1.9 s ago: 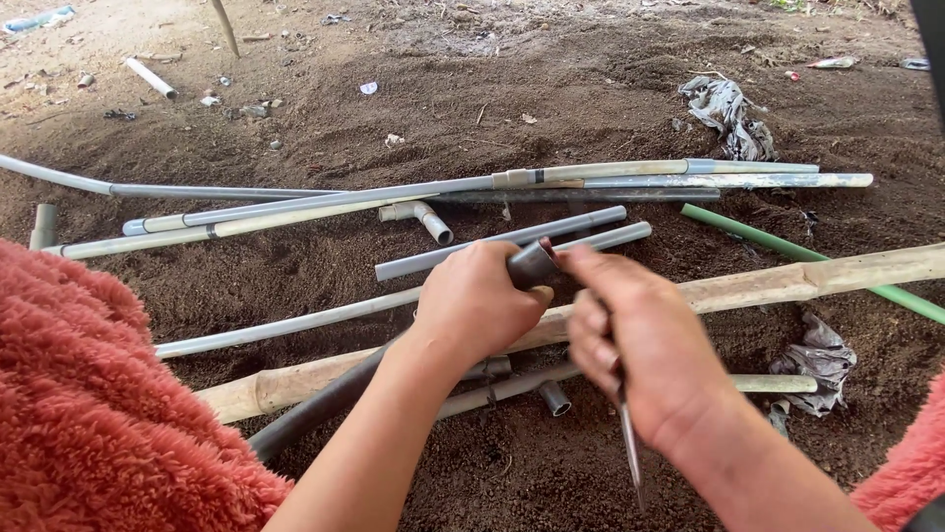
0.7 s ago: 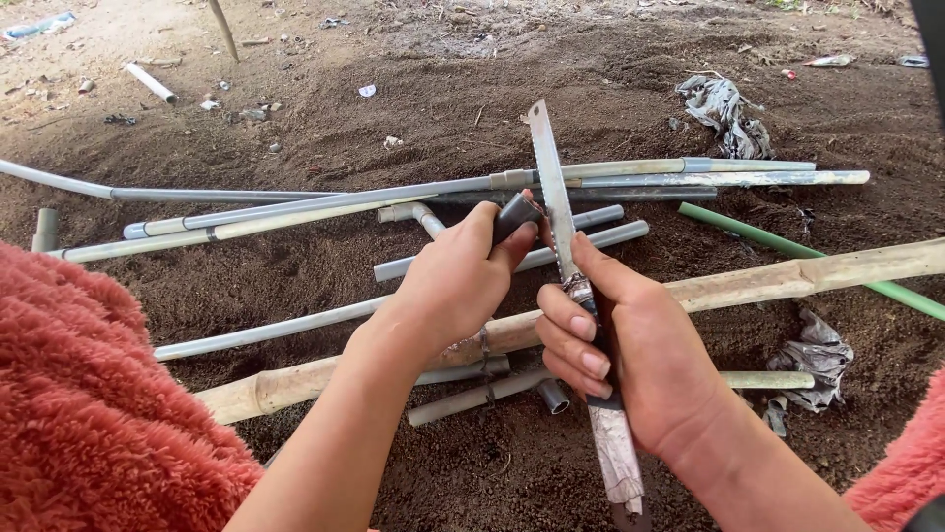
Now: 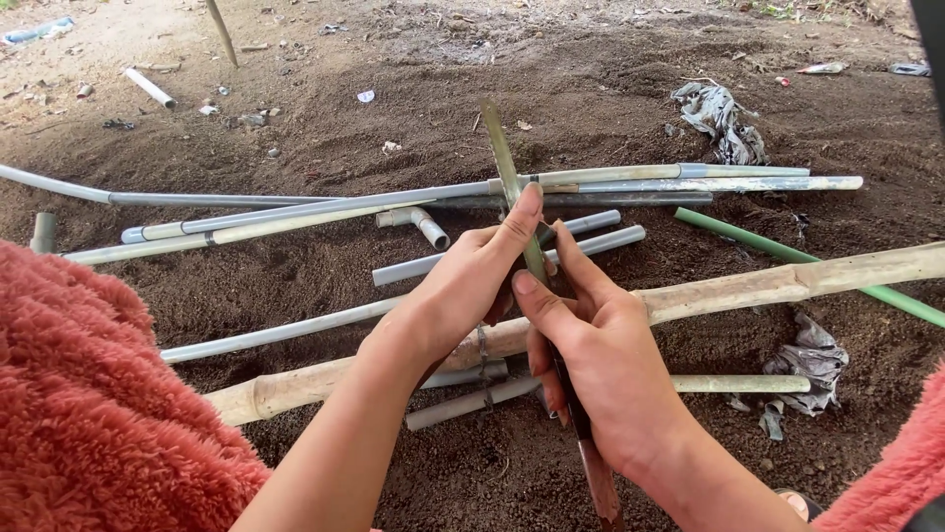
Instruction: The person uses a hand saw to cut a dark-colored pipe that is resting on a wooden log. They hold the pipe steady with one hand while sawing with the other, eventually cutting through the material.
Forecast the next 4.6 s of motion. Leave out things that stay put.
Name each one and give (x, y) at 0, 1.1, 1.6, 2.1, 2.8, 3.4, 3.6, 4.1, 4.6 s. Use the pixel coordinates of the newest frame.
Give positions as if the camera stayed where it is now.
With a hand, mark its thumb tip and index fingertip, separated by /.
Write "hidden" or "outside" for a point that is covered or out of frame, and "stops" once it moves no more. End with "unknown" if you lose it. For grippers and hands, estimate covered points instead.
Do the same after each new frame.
dark gray pipe: (499, 303) (497, 289) (493, 291) (492, 287) (474, 314) stops
hand saw blade with wrapped handle: (546, 303) (561, 314) (558, 313) (557, 315) (553, 315) (552, 328) stops
left hand: (527, 194)/(540, 290) (533, 193)/(545, 269) (532, 189)/(544, 263) (530, 186)/(528, 268) (514, 177)/(529, 288) (519, 196)/(535, 297) (519, 197)/(541, 291) (519, 191)/(541, 294) (523, 196)/(546, 274)
right hand: (524, 280)/(526, 227) (548, 264)/(521, 245) (545, 261)/(517, 220) (544, 262)/(514, 224) (541, 257)/(532, 280) (534, 271)/(511, 257) (534, 270)/(511, 256) (535, 271)/(513, 250) (535, 271)/(511, 244)

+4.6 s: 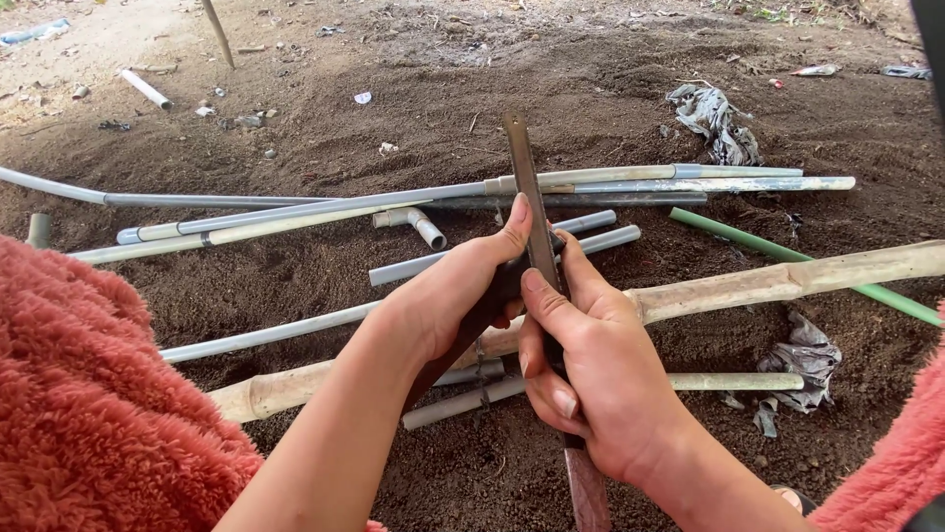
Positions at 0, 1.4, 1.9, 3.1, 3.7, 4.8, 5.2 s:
dark gray pipe: (475, 322) (477, 322) (485, 318) (509, 292) (507, 302) stops
hand saw blade with wrapped handle: (552, 328) (559, 324) (565, 321) stops
left hand: (522, 199)/(544, 277) (532, 209)/(552, 288) (540, 212)/(555, 282) (535, 203)/(541, 299) (534, 201)/(556, 288) (541, 204)/(562, 296) (543, 209)/(559, 299)
right hand: (534, 274)/(509, 247) (557, 264)/(525, 252) (561, 261)/(543, 253) (564, 258)/(528, 246) (560, 253)/(526, 254) (566, 250)/(535, 269) (568, 250)/(551, 288)

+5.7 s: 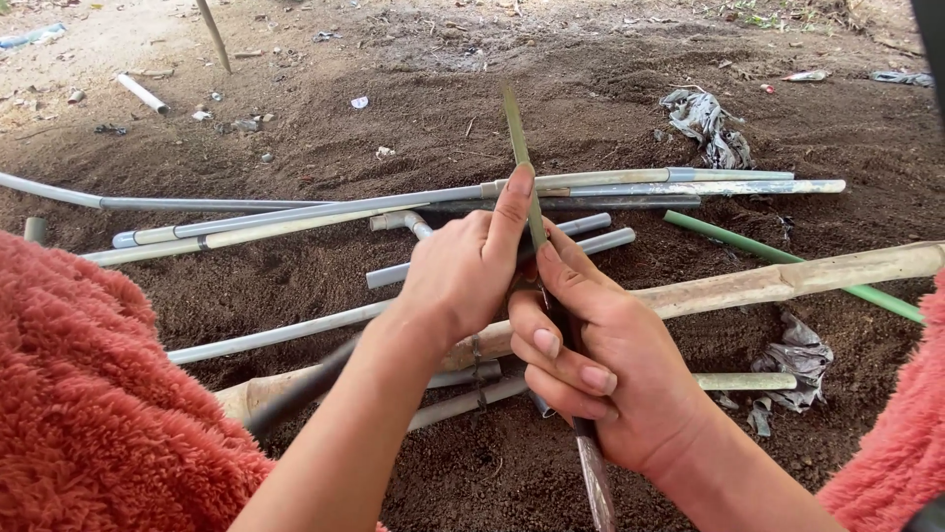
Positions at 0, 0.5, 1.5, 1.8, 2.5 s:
dark gray pipe: (337, 365) (358, 363) (351, 377) (357, 384) (356, 404)
hand saw blade with wrapped handle: (555, 310) (567, 324) (555, 328) (618, 301) (604, 301)
left hand: (520, 184)/(513, 277) (512, 206)/(500, 294) (523, 213)/(521, 306) (515, 219)/(530, 320) (511, 307)/(515, 353)
right hand: (551, 248)/(507, 226) (555, 258)/(533, 276) (551, 272)/(529, 286) (597, 231)/(577, 254) (562, 290)/(577, 300)

